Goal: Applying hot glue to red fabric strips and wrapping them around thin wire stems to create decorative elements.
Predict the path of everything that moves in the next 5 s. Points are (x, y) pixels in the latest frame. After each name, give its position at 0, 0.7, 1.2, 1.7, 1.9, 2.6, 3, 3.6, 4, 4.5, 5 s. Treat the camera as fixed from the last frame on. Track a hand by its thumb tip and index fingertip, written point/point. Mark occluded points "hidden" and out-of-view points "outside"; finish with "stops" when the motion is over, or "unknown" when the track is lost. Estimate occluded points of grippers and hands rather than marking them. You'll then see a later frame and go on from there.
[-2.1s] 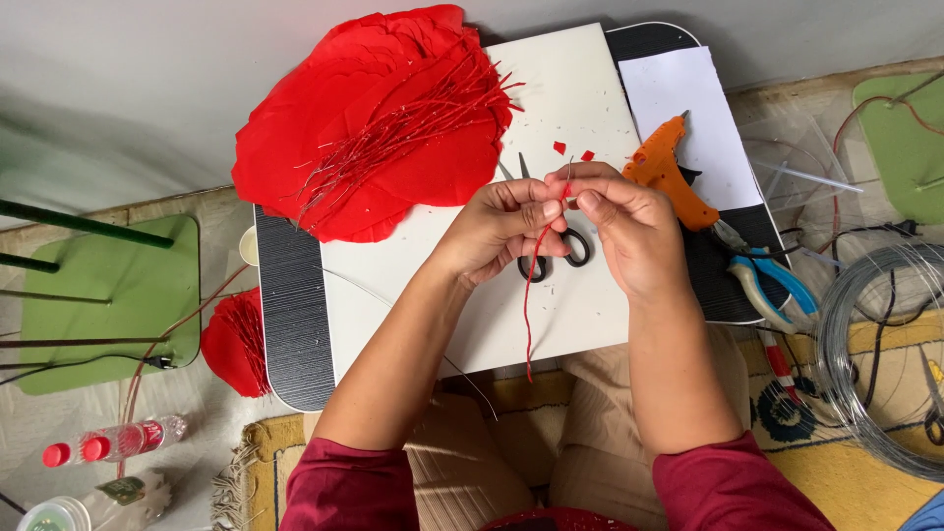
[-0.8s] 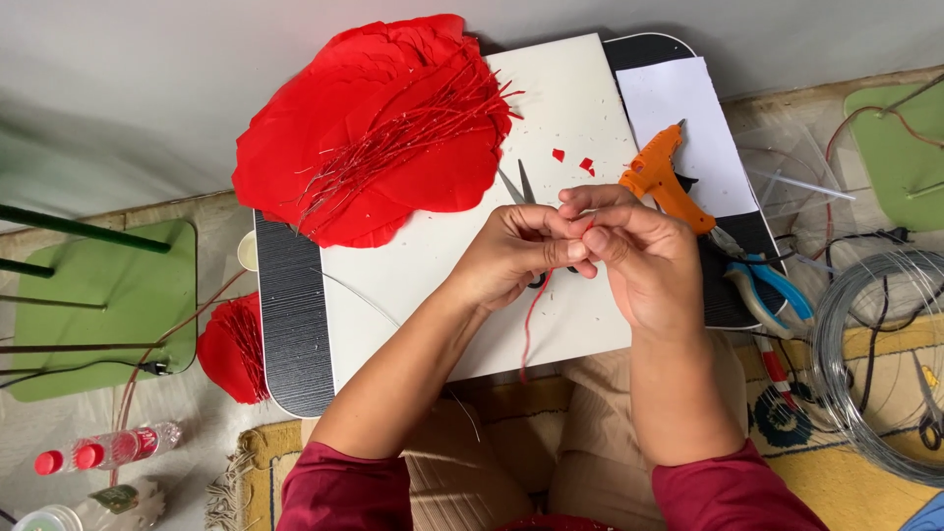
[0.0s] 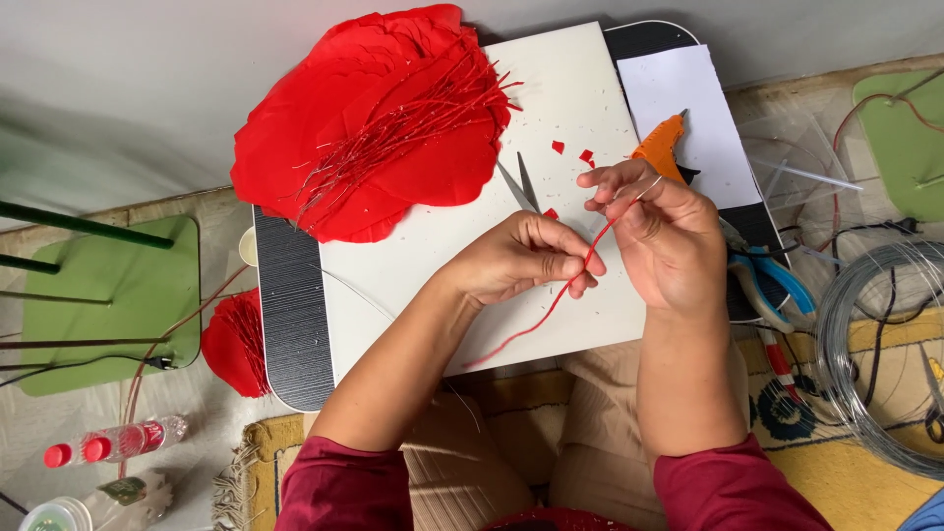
red fabric-wrapped wire stem: (569, 283) (561, 187) (522, 169) (507, 164) (487, 127) (405, 94) stops
thin bare wire stem: (386, 310) (386, 310) (386, 310) (386, 310) (386, 310) (386, 310) (408, 327) (450, 293) (448, 278) stops
left hand: (583, 271)/(600, 263) (558, 204)/(561, 195) (507, 167)/(520, 174) (488, 155)/(500, 161) (454, 140)/(454, 123) (318, 124)/(271, 98) (323, 123)/(289, 94) (436, 144)/(434, 121) (439, 167)/(428, 142) (443, 163)/(440, 149) (451, 164)/(454, 150)
right hand: (628, 204)/(609, 213) (652, 164)/(644, 171) (683, 156)/(668, 155) (601, 174)/(599, 161) (660, 148)/(659, 153) (494, 128)/(503, 81) (457, 335)/(455, 342) (499, 290)/(494, 299) (496, 358)/(500, 349) (697, 369)/(701, 347) (648, 353)/(649, 335)

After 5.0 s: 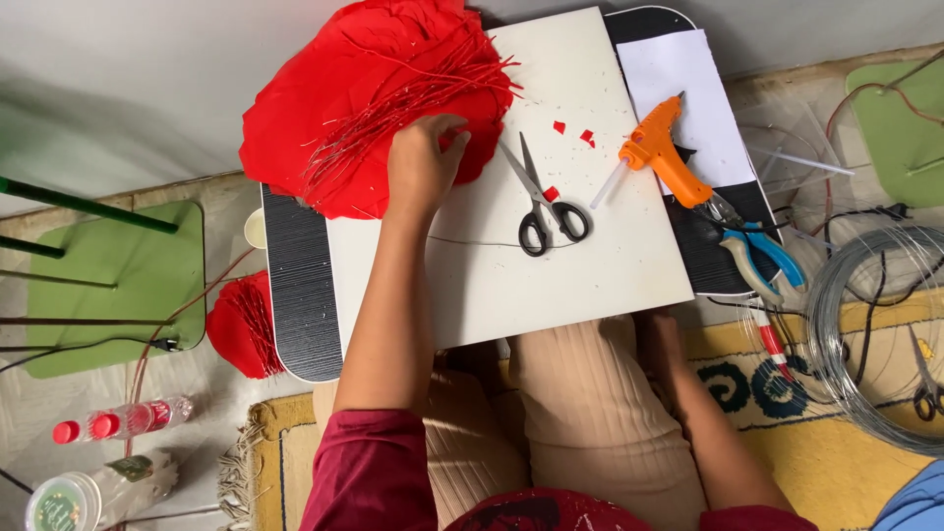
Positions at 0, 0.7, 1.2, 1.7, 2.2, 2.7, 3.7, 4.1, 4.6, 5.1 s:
thin bare wire stem: (469, 242) (469, 242) (469, 242) (469, 242) (469, 242) (478, 254) (436, 148) (439, 149) (439, 146) (436, 136)
long red fabric strip: hidden (506, 125) (484, 131) (497, 73) (561, 105) (590, 121) (457, 234) stops
small red fabric scrap: (587, 136) (587, 136) (587, 136) (587, 136) (587, 136) (587, 136) hidden hidden (577, 149) (594, 117)
left hand: (461, 136)/(464, 123) (477, 130)/(525, 131) (463, 110)/(474, 126) (381, 89)/(395, 115) (466, 189)/(466, 191) (484, 260)/(495, 261) (431, 108)/(442, 91) stops
right hand: (648, 332)/(650, 314) (516, 81)/(527, 94) (484, 130)/(491, 116) (601, 29)/(595, 24) outside (647, 35)/(642, 25) (558, 202)/(569, 187) (591, 144)/(579, 133) (576, 161)/(591, 151) (559, 132)/(557, 137)

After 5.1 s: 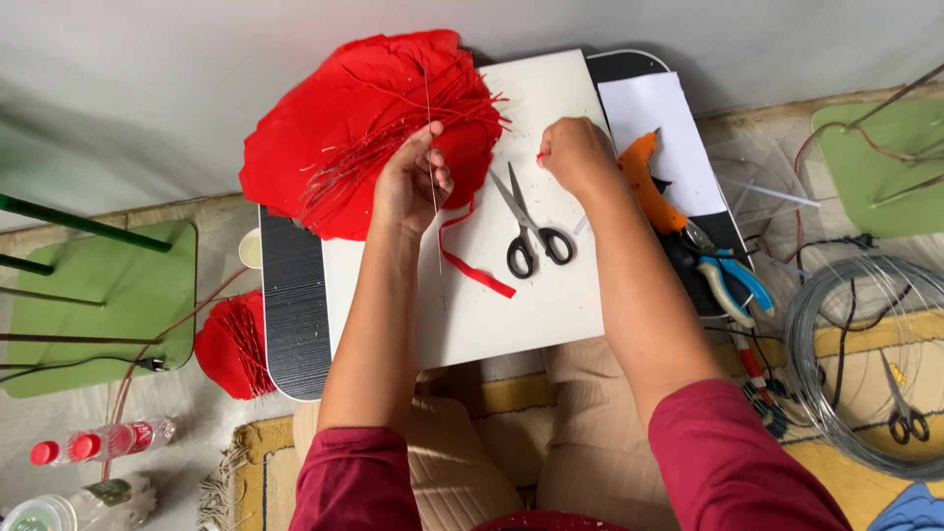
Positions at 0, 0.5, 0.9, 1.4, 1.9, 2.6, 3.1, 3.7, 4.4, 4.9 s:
thin bare wire stem: (431, 159) (443, 180) (440, 201) (467, 203) (472, 202) (466, 203) (459, 196) (460, 198) (467, 205) (457, 203)
orange hot glue gun: (640, 170) (640, 170) (640, 170) (640, 170) (640, 170) (640, 170) (640, 170) (640, 170) (637, 161) (691, 108)
small red fabric scrap: (541, 156) (592, 66) (571, 115) stops
small red fabric scrap: (578, 145) (596, 110) (587, 136) stops
left hand: (429, 135)/(439, 124) (434, 147)/(441, 140) (444, 159)/(459, 129) (474, 152)/(483, 142) (482, 159)/(490, 151) (471, 152)/(482, 143) (463, 147)/(469, 140) (464, 147)/(473, 136) (473, 159)/(480, 142) (466, 157)/(481, 132)
right hand: (546, 158)/(544, 163) (617, 92)/(596, 55) (708, 45)/(707, 95) (637, 205)/(670, 152) (669, 224)/(666, 220) (637, 169)/(636, 171) (587, 62)/(580, 60) (593, 87)/(594, 71) (638, 194)/(658, 156) (658, 161)/(708, 110)

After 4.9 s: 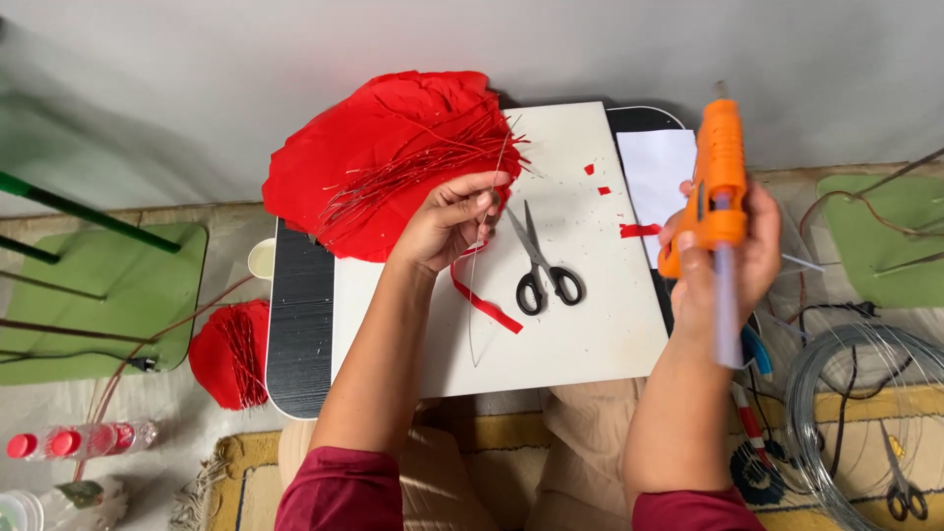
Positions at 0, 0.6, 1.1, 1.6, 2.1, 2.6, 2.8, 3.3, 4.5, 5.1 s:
thin bare wire stem: (476, 243) (490, 245) (493, 247) stops
orange hot glue gun: (718, 184) (610, 213) stops
left hand: (489, 200)/(505, 177) (500, 208)/(515, 185) (505, 214)/(519, 190) (507, 217)/(521, 194) stops
right hand: (678, 225)/(729, 183) (580, 242)/(572, 221) (587, 230)/(574, 220) (576, 235)/(578, 233) (570, 233)/(575, 235) (565, 229)/(569, 234) (567, 229)/(571, 233) (568, 230)/(572, 234) (564, 230)/(566, 240) (561, 232)/(565, 242)

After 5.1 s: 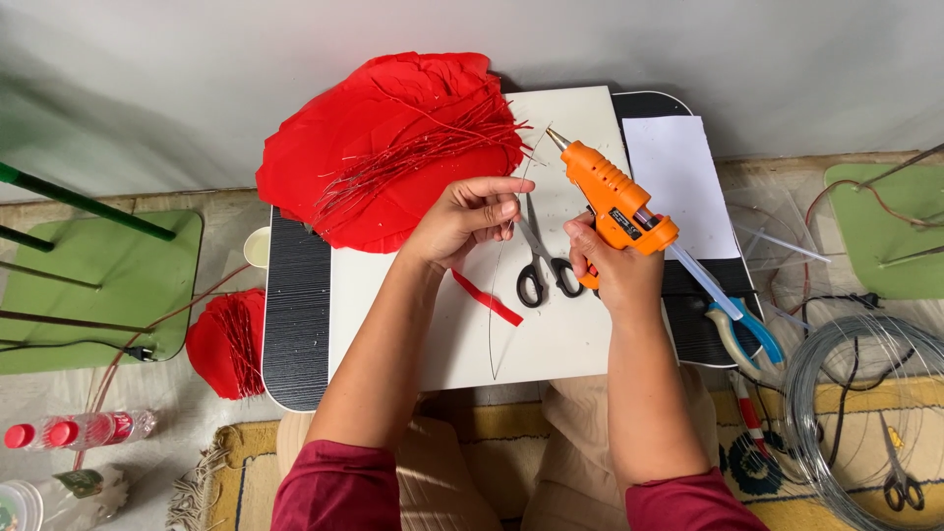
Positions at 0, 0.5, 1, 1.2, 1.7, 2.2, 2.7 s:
thin bare wire stem: (497, 243) (498, 244) (497, 244) (497, 243) (493, 246) (481, 230) (428, 217)
orange hot glue gun: (614, 198) (617, 196) (609, 195) (615, 195) (630, 197) (675, 196) (662, 208)
left hand: (515, 209)/(526, 184) (515, 210)/(526, 185) (515, 210)/(526, 184) (515, 209)/(526, 185) (511, 208)/(523, 184) (482, 189)/(495, 165) (443, 171)/(458, 150)
right hand: (566, 223)/(570, 234) (569, 221)/(573, 234) (560, 219)/(565, 233) (565, 218)/(570, 231) (577, 213)/(599, 221) (675, 238)/(696, 201) (553, 247)/(548, 242)

